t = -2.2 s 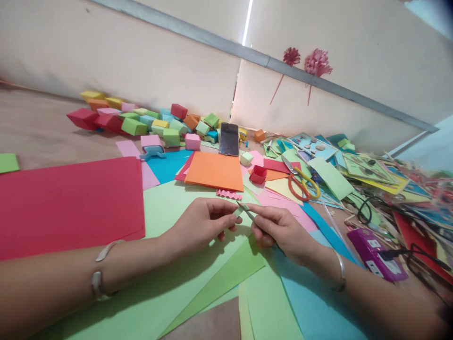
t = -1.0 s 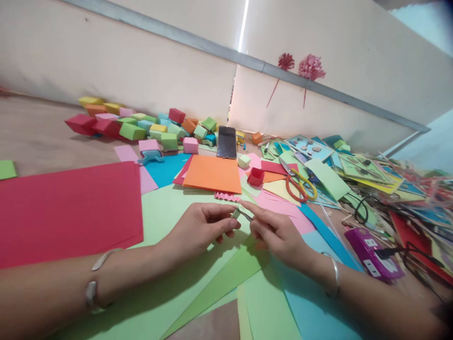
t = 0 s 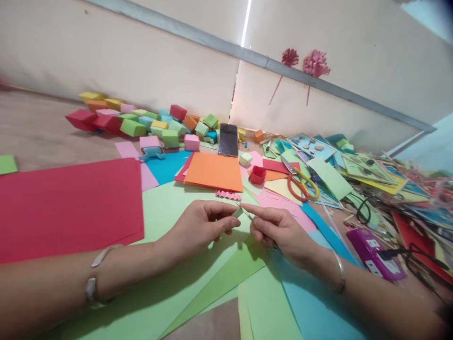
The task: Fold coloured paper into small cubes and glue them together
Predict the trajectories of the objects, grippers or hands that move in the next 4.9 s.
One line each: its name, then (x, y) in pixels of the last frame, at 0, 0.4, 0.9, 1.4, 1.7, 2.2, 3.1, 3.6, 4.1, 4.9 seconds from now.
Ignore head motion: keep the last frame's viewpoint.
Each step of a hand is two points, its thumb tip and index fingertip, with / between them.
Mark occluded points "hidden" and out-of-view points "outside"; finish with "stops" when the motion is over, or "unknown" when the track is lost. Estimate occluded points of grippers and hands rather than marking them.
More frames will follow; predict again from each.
small light green paper strip: (239, 212) (239, 216) (240, 216) (246, 232) (246, 231) (246, 217) (245, 226) (243, 227) (245, 220) (245, 232)
slim metal craft knife: (249, 216) (242, 213) (248, 218) (272, 237) (267, 233) (253, 221) (253, 226) (254, 225) (261, 228) (273, 233)
left hand: (243, 221)/(241, 221) (250, 228)/(248, 229) (244, 223)/(240, 235) (249, 238)/(249, 243) (248, 238)/(248, 245) (244, 225)/(244, 215) (242, 226)/(246, 224) (244, 231)/(246, 225) (248, 226)/(251, 227) (248, 237)/(247, 241)
right hand: (250, 222)/(235, 205) (261, 223)/(238, 208) (256, 225)/(239, 209) (251, 231)/(251, 240) (252, 226)/(253, 235) (249, 229)/(250, 212) (247, 238)/(240, 220) (248, 233)/(241, 217) (256, 223)/(239, 217) (248, 230)/(248, 238)

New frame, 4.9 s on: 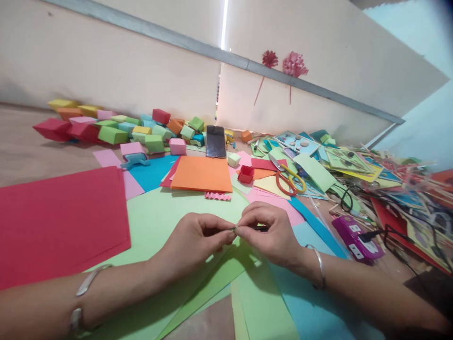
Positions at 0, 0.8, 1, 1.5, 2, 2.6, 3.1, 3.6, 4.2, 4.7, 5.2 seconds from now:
small light green paper strip: (234, 230) (231, 207) (231, 207) (235, 229) (231, 225) (227, 220) (227, 230) (226, 230) (223, 215) (222, 213) (220, 211)
slim metal craft knife: (260, 228) (263, 226) (271, 205) (287, 204) stops
blue hot glue gun: hidden hidden hidden hidden hidden hidden hidden (304, 167) (329, 136) (279, 203) (271, 211)
left hand: (238, 235)/(237, 239) (232, 216)/(223, 203) (232, 214)/(225, 200) (242, 229)/(230, 226) (237, 229)/(225, 217) (225, 222)/(219, 216) (228, 227)/(219, 241) (227, 228)/(219, 241) (222, 217)/(218, 225) (216, 214)/(218, 219) (210, 215)/(218, 217)
right hand: (237, 228)/(237, 235) (251, 221)/(254, 216) (265, 200)/(261, 199) (243, 218)/(243, 223) (233, 223)/(237, 227) (246, 226)/(232, 226) (294, 175)/(290, 173) (309, 172)/(314, 167) (324, 154)/(326, 144) (275, 214)/(272, 218) (256, 224)/(269, 229)

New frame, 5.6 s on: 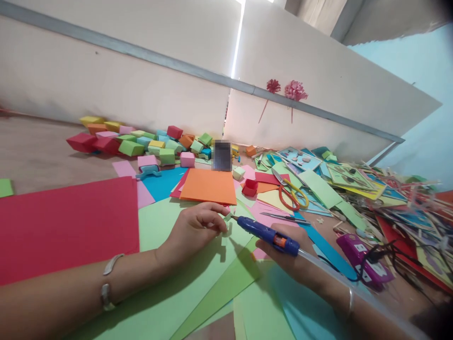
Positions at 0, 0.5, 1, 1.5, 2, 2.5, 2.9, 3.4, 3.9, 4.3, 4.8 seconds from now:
small light green paper strip: (227, 225) (227, 226) (228, 227) (230, 224) (247, 245) (249, 247) (247, 254) (248, 250) (246, 249) (235, 230) (234, 221)
blue hot glue gun: (269, 235) (268, 237) (264, 242) (276, 231) (271, 227) (272, 229) (273, 228) (271, 222) (267, 225) (290, 230) (284, 230)
left hand: (219, 226)/(225, 235) (220, 228)/(225, 237) (219, 228)/(226, 236) (223, 227)/(227, 228) (234, 246)/(234, 237) (241, 251)/(242, 259) (242, 254)/(241, 267) (236, 248)/(238, 254) (236, 248)/(237, 264) (230, 235)/(230, 233) (230, 229)/(231, 226)
right hand: (257, 242)/(275, 252) (261, 240)/(274, 253) (259, 242)/(276, 255) (263, 233)/(278, 246) (245, 255)/(252, 233) (250, 249)/(257, 243) (251, 247)/(257, 251) (250, 246)/(254, 245) (250, 249)/(251, 252) (269, 230)/(281, 240) (269, 234)/(283, 245)

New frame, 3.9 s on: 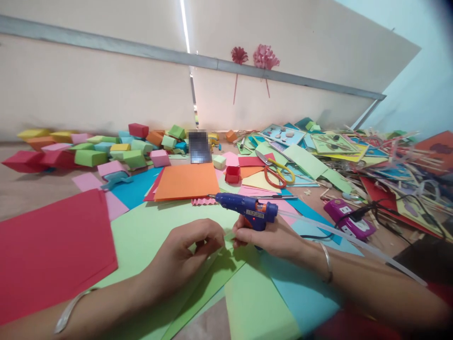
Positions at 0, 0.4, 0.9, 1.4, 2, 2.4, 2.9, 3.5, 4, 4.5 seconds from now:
small light green paper strip: (229, 237) (216, 221) (214, 212) (212, 212) (214, 215) (216, 216) (217, 218) (216, 216) (216, 216) (225, 235)
blue hot glue gun: (249, 209) (268, 209) (263, 210) (259, 218) (255, 227) (255, 227) (254, 228) (256, 223) (257, 222) (248, 215)
left hand: (217, 238)/(220, 253) (211, 227)/(211, 225) (210, 221)/(211, 218) (208, 221)/(206, 222) (204, 224)/(209, 232) (203, 221)/(211, 235) (204, 221)/(213, 234) (203, 222)/(211, 234) (203, 223)/(211, 233) (216, 234)/(217, 234)
right hand: (233, 235)/(235, 239) (247, 215)/(262, 221) (249, 218)/(266, 225) unknown

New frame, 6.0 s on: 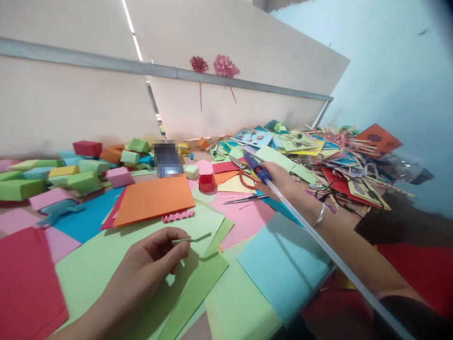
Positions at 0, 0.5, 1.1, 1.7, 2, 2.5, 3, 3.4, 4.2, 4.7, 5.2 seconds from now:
small light green paper strip: (193, 239) (188, 231) (188, 245) (189, 250) (183, 245) (187, 250) (186, 244) (191, 246) (190, 243) (191, 247) (191, 243)
blue hot glue gun: (258, 169) (274, 171) (275, 175) stops
left hand: (195, 239)/(188, 245) (188, 233)/(182, 237) (187, 234)/(187, 244) (195, 248)/(187, 252) (195, 248)/(184, 232) (197, 250)/(190, 253) (184, 234)/(185, 239) (182, 250)/(196, 244) (192, 238)/(188, 244) (194, 241)/(193, 239) (192, 242)/(186, 240)
right hand: (257, 184)/(258, 179) (272, 173)/(273, 167) (196, 240)/(195, 244) (199, 239)/(198, 238) (194, 250)/(190, 252) (203, 247)/(207, 257) (197, 241)/(186, 245) (182, 259)/(198, 247) (189, 254)/(199, 249) (192, 251)/(185, 244) (201, 244)/(198, 249)

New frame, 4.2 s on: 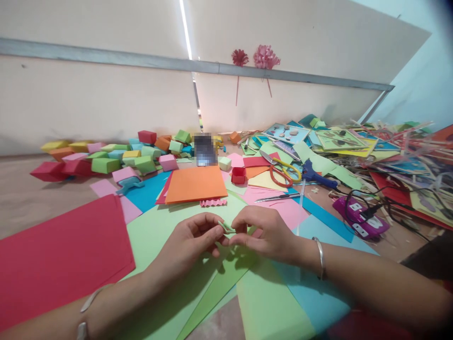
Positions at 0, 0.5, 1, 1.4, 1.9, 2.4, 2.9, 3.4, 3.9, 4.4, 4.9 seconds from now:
small light green paper strip: (227, 230) (228, 233) (228, 230) (226, 237) (225, 218) (221, 213) (220, 218) (224, 222) (226, 225) stops
slim metal craft knife: (279, 197) (279, 197) (279, 197) (279, 197) (279, 197) (273, 193) (237, 219) (237, 220) (237, 222) (237, 224) (260, 231)
left hand: (230, 226)/(224, 230) (232, 229)/(228, 227) (230, 229)/(223, 226) (224, 233)/(224, 228) (226, 222)/(218, 230) (225, 218)/(216, 215) (226, 219)/(218, 223) (229, 225)/(222, 228) (233, 230)/(223, 232) (232, 233)/(231, 236) (232, 232)/(228, 235)
right hand: (228, 240)/(235, 237) (229, 238)/(223, 229) (236, 233)/(234, 237) (237, 242)/(236, 244) (280, 192)/(275, 198) (271, 188)/(265, 191) (237, 220)/(231, 226) (234, 220)/(224, 219) (236, 223)/(226, 224) (240, 223)/(227, 232) (235, 232)/(226, 220)

